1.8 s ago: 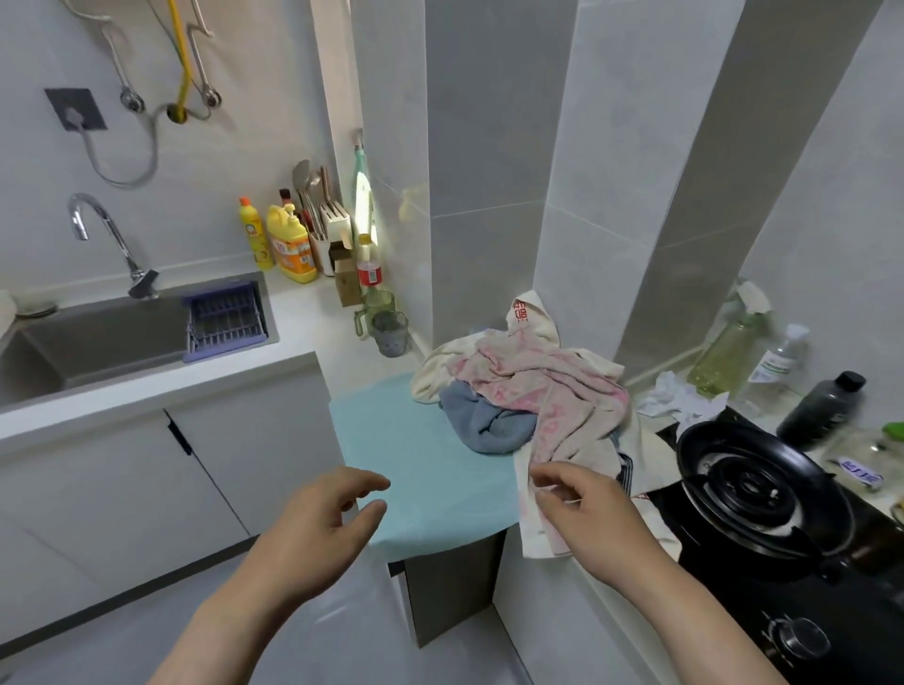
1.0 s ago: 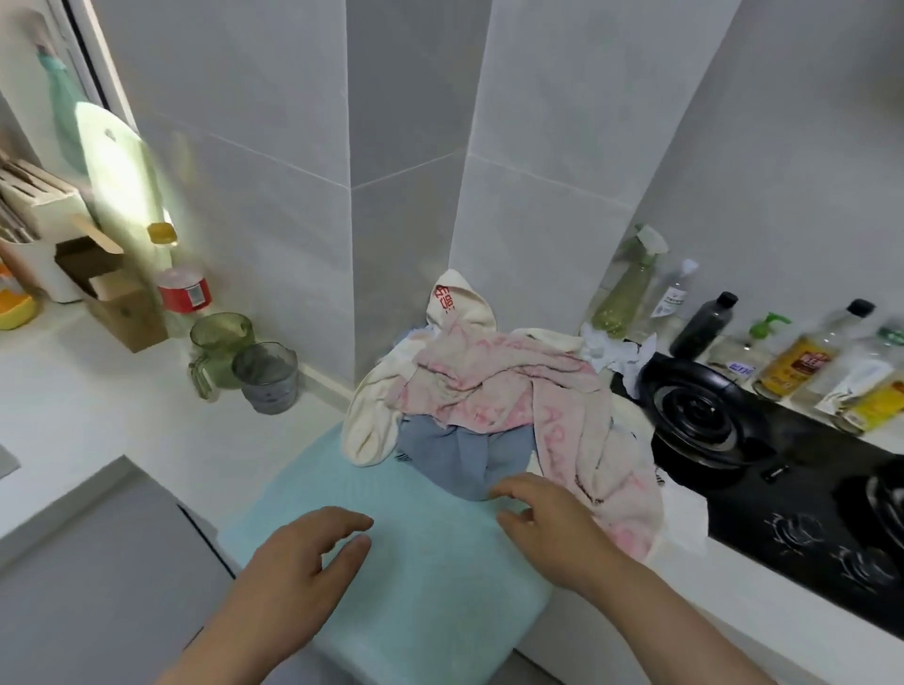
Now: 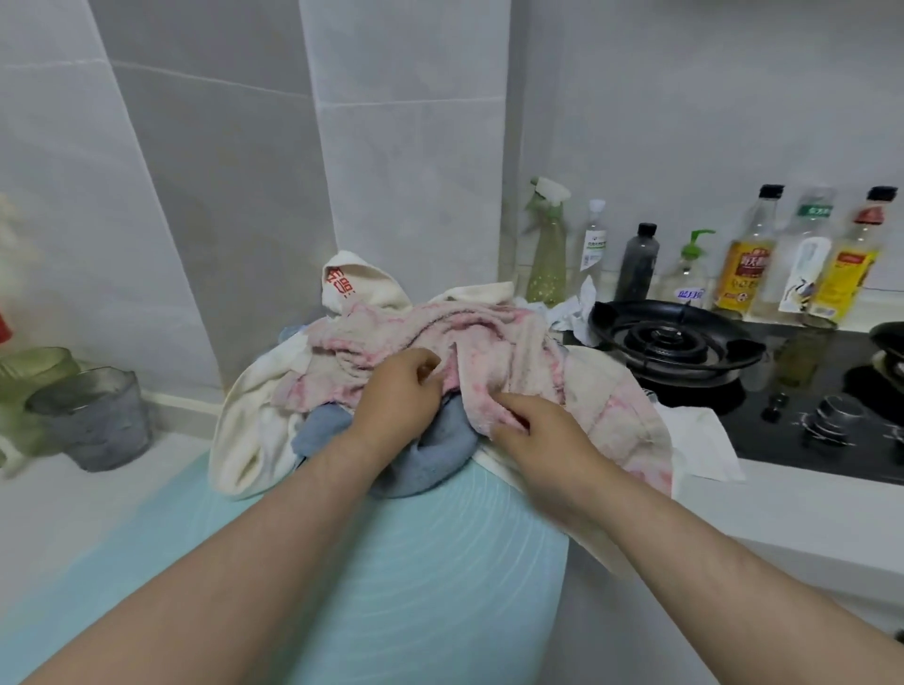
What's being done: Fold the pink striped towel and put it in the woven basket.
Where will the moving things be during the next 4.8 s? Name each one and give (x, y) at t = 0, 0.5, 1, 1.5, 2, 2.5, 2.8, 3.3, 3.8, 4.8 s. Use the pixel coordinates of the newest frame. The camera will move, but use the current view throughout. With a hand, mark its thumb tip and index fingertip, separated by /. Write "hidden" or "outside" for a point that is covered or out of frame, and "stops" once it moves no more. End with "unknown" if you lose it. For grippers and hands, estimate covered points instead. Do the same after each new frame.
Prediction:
pink striped towel: (487, 360) (466, 379) (367, 575) (379, 556) (389, 555) (346, 633) (349, 624) (335, 619) (321, 613) (326, 623)
left hand: (435, 375)/(442, 373) (319, 367)/(334, 372) outside (250, 434)/(261, 462) (279, 438)/(263, 449) (288, 637)/(282, 631) outside/(355, 609) (275, 596)/(302, 590) (277, 595)/(294, 603) (286, 622)/(297, 608)
right hand: (491, 419)/(462, 413) (455, 443)/(471, 483) outside (615, 573)/(583, 567) (592, 515)/(572, 490) (404, 540)/(433, 626) (401, 573)/(392, 644) (380, 586)/(364, 652) (314, 624)/outside (324, 673)/outside

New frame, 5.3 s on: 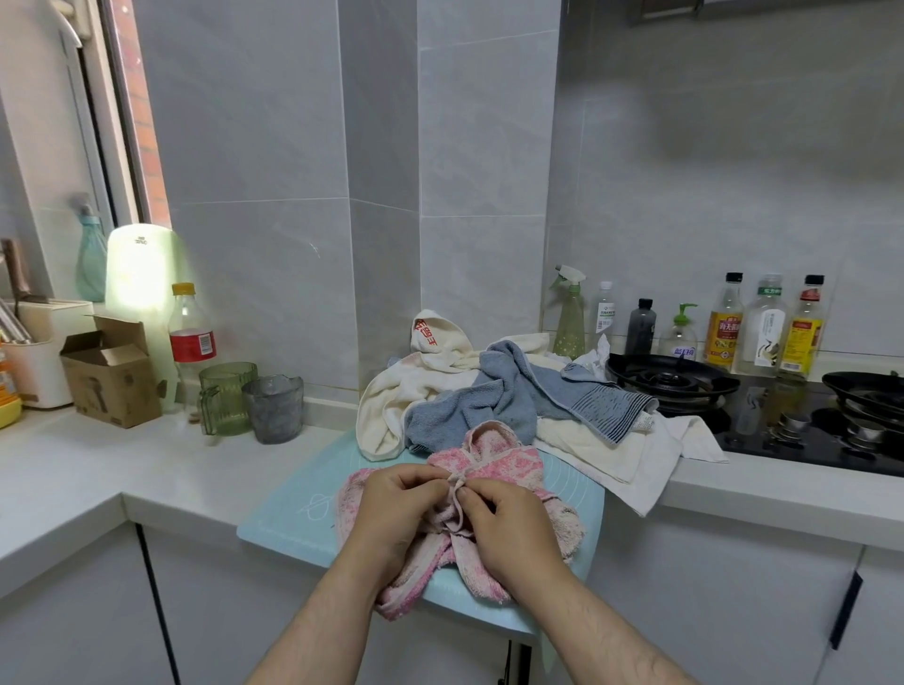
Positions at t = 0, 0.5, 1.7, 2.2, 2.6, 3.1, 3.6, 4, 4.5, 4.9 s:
pink striped towel: (455, 516) (458, 519) (455, 536) (446, 533) (430, 505) (480, 483) (491, 458) (500, 445) (493, 439) (461, 446)
left hand: (447, 494)/(457, 485) (463, 499)/(467, 491) (361, 561)/(378, 555) (315, 537)/(333, 519) (280, 381)/(286, 390) (264, 288)/(279, 298) (237, 222)/(253, 236) (224, 217)/(235, 230) (263, 229)/(276, 237) (311, 317)/(328, 306)
right hand: (458, 485)/(452, 499) (465, 485)/(461, 497) (547, 455)/(548, 473) (502, 427)/(506, 442) (604, 343)/(575, 345) (709, 313)/(730, 270) (753, 267)/(727, 283) (771, 217)/(727, 227) (669, 263)/(666, 218) (585, 338)/(574, 331)

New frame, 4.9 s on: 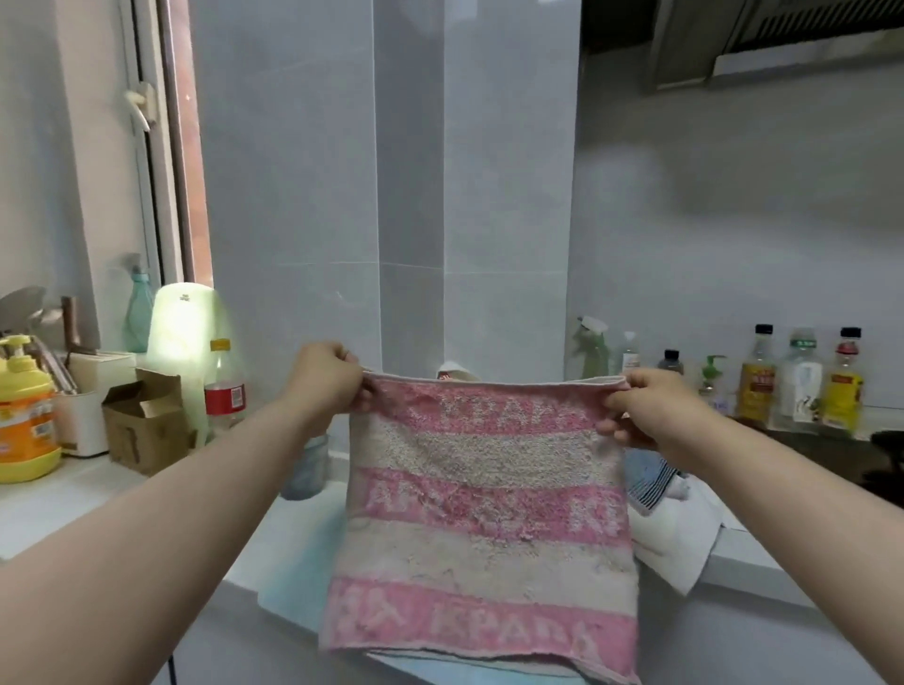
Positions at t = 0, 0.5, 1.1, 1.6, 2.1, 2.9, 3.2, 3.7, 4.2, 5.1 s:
pink striped towel: (487, 516) (479, 583) (480, 583) (477, 590) (479, 589) (492, 577) (516, 575) (536, 577) (461, 589) (452, 571)
left hand: (340, 380)/(358, 370) (356, 519)/(355, 516) (323, 609)/(348, 584) (355, 592)/(360, 571) (374, 533)/(367, 533) (490, 615)/(474, 535) (516, 557)/(494, 526) (582, 623)/(541, 539) (447, 510)/(454, 546) (404, 566)/(417, 530)
right hand: (613, 404)/(601, 396) (599, 509)/(598, 513) (615, 618)/(604, 585) (614, 642)/(599, 594) (600, 582)/(599, 539) (592, 601)/(575, 544) (612, 582)/(594, 513) (621, 539)/(605, 482) (477, 546)/(477, 511) (507, 605)/(490, 556)

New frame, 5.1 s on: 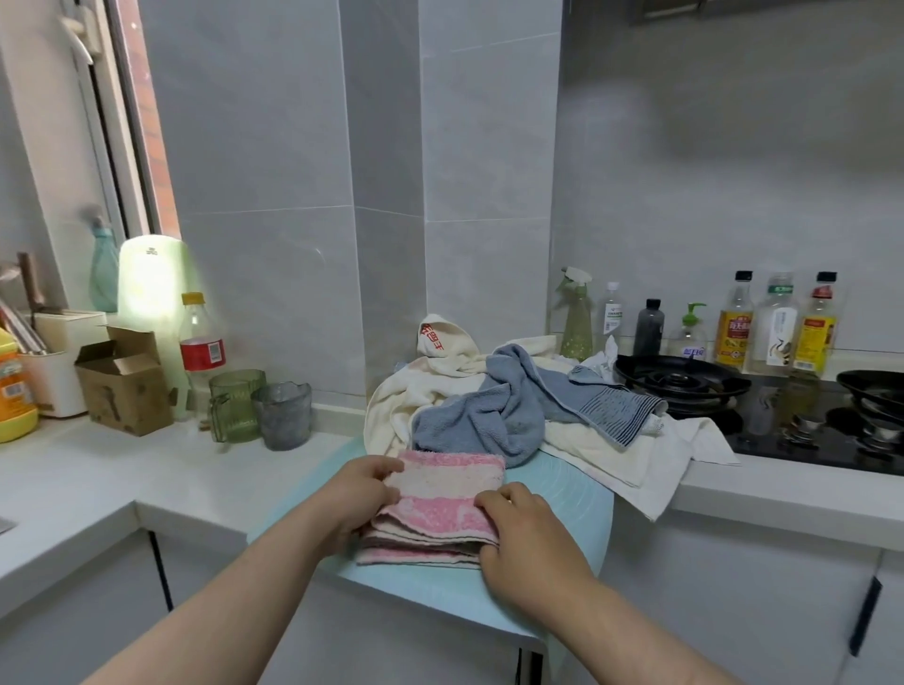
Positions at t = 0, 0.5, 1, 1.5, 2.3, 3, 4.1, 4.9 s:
pink striped towel: (435, 506) (440, 508) (441, 509) (461, 487) (474, 508) (472, 516) (475, 528) (475, 528)
left hand: (389, 504)/(401, 471) (439, 498)/(438, 461) (438, 500)/(425, 457) (433, 447)/(430, 366) (431, 472)/(424, 465) (414, 508)/(427, 497) (422, 530)/(423, 508) (438, 532)/(420, 480)
right hand: (488, 533)/(472, 490) (457, 484)/(464, 462) (475, 477)/(484, 484) (499, 473)/(469, 444) (528, 455)/(521, 462) (514, 472)/(504, 465) (522, 522)/(502, 504) (530, 534)/(520, 503)

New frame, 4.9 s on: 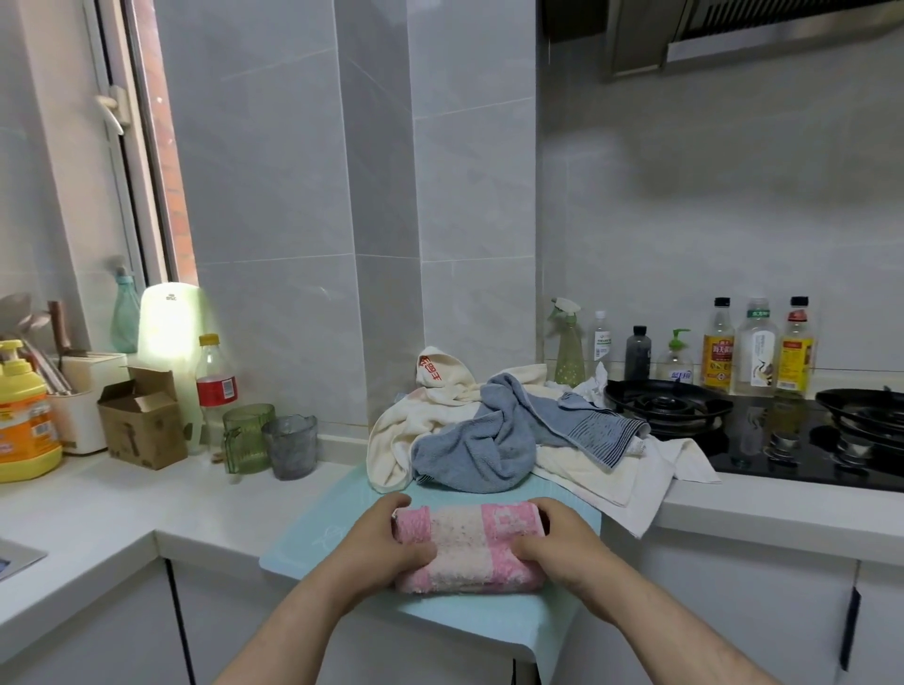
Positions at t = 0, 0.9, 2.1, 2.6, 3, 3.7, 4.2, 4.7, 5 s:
pink striped towel: (468, 545) (457, 518) (448, 520) (447, 519) (448, 517) (422, 437) (443, 295) (612, 223) (793, 178)
left hand: (434, 550)/(417, 502) (432, 520)/(427, 490) (416, 519)/(415, 487) (411, 521)/(415, 488) (417, 521)/(421, 487) (389, 442)/(394, 415) (399, 307)/(398, 286) (542, 249)/(550, 224) (707, 201)/(707, 178)
right hand: (517, 550)/(509, 521) (500, 531)/(486, 504) (493, 528)/(480, 498) (489, 520)/(481, 493) (486, 518)/(479, 494) (471, 447)/(457, 414) (503, 319)/(481, 265) (692, 239)/(664, 185) (891, 192)/(860, 134)

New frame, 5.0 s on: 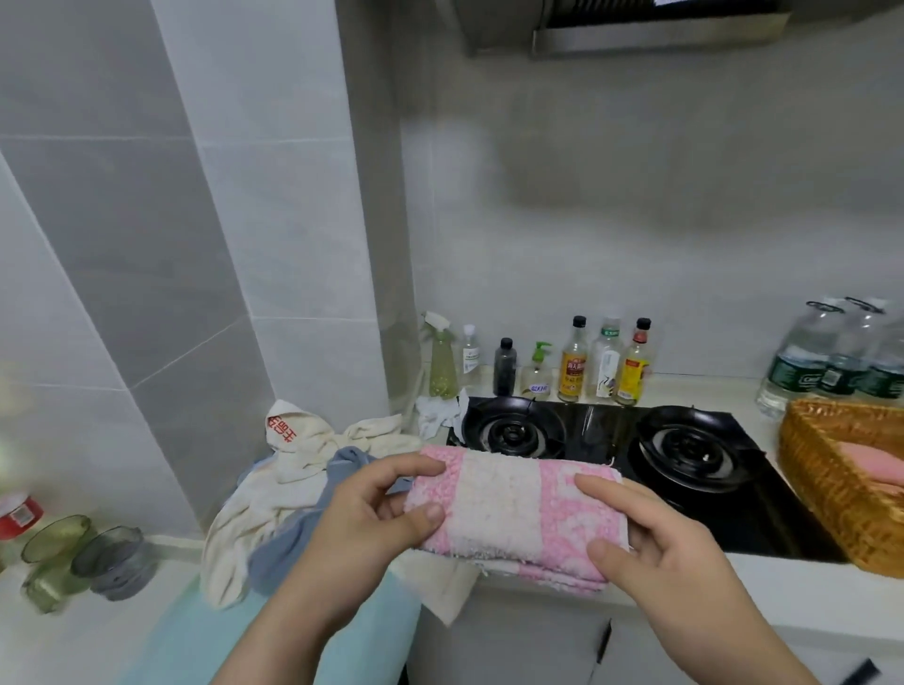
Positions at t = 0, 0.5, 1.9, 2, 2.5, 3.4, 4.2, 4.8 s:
pink striped towel: (511, 513) (717, 477) outside outside outside (900, 497) (899, 515) (903, 508)
left hand: (438, 515)/(442, 481) (648, 480)/(629, 435) (898, 441)/(883, 421) (899, 452)/(900, 425) (901, 475)/(895, 460) (884, 489)/(831, 450) (872, 481)/(827, 467) (870, 482)/(830, 450)
right hand: (585, 549)/(568, 492) (772, 504)/(770, 444) outside outside outside outside (897, 499)/(875, 473) (902, 490)/(873, 468)

